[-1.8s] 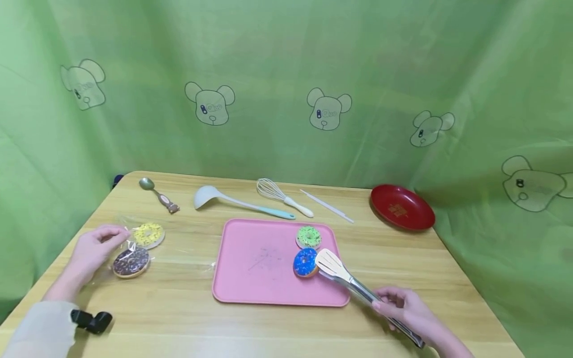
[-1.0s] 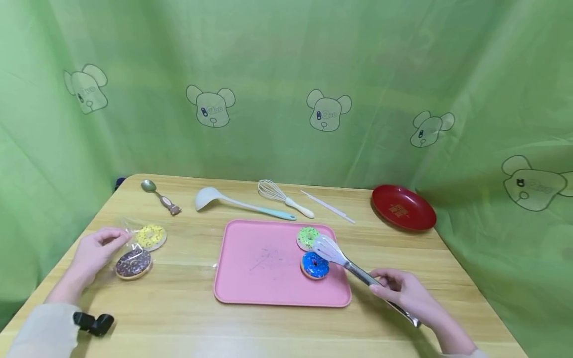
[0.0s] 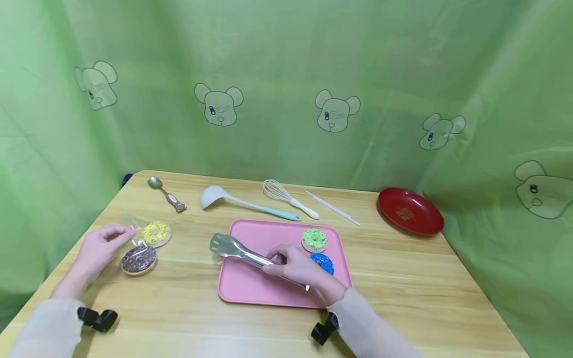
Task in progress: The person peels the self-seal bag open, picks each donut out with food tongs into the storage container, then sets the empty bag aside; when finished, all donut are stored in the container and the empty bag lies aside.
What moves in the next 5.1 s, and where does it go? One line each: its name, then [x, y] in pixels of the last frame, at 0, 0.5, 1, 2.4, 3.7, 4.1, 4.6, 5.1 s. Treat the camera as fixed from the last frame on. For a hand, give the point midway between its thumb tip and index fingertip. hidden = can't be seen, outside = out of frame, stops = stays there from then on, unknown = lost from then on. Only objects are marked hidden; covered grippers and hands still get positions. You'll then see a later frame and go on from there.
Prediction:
metal food tongs: [258, 261] [229, 259] [208, 246] [203, 246] [267, 263] [306, 264] [316, 264] [323, 259]
yellow frosted donut: [156, 234] [156, 234] [156, 234] [152, 232] [210, 242] [251, 236] [265, 240] [265, 237]
right hand: [278, 263] [250, 262] [231, 252] [225, 249] [290, 265] [326, 268] [337, 267] [343, 264]

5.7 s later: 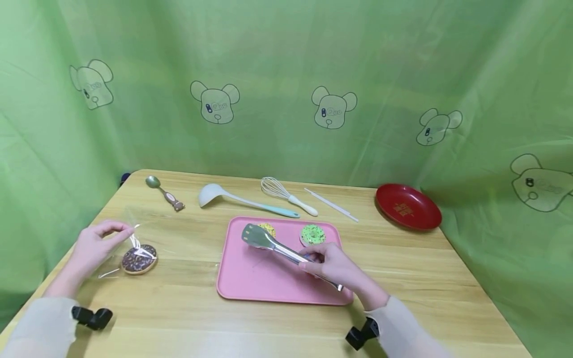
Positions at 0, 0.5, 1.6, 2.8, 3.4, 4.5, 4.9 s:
metal food tongs: [290, 255] [254, 259] [191, 265] [206, 265] [236, 267] [307, 287] [312, 286]
chocolate sprinkled donut: [139, 259] [139, 259] [133, 258] [145, 258] [174, 255] [245, 268] [245, 269]
right hand: [312, 260] [275, 262] [218, 265] [231, 269] [260, 270] [329, 289] [334, 289]

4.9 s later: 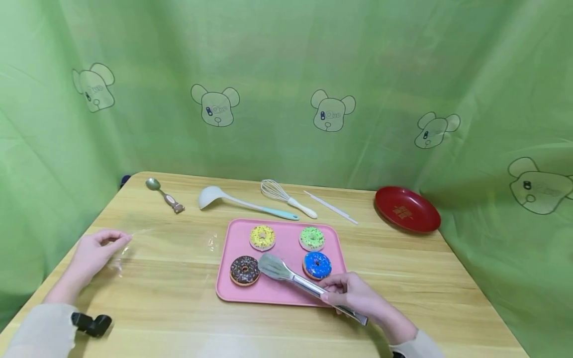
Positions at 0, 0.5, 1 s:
metal food tongs: [311, 287] [361, 266] [400, 266]
right hand: [333, 290] [381, 270] [420, 271]

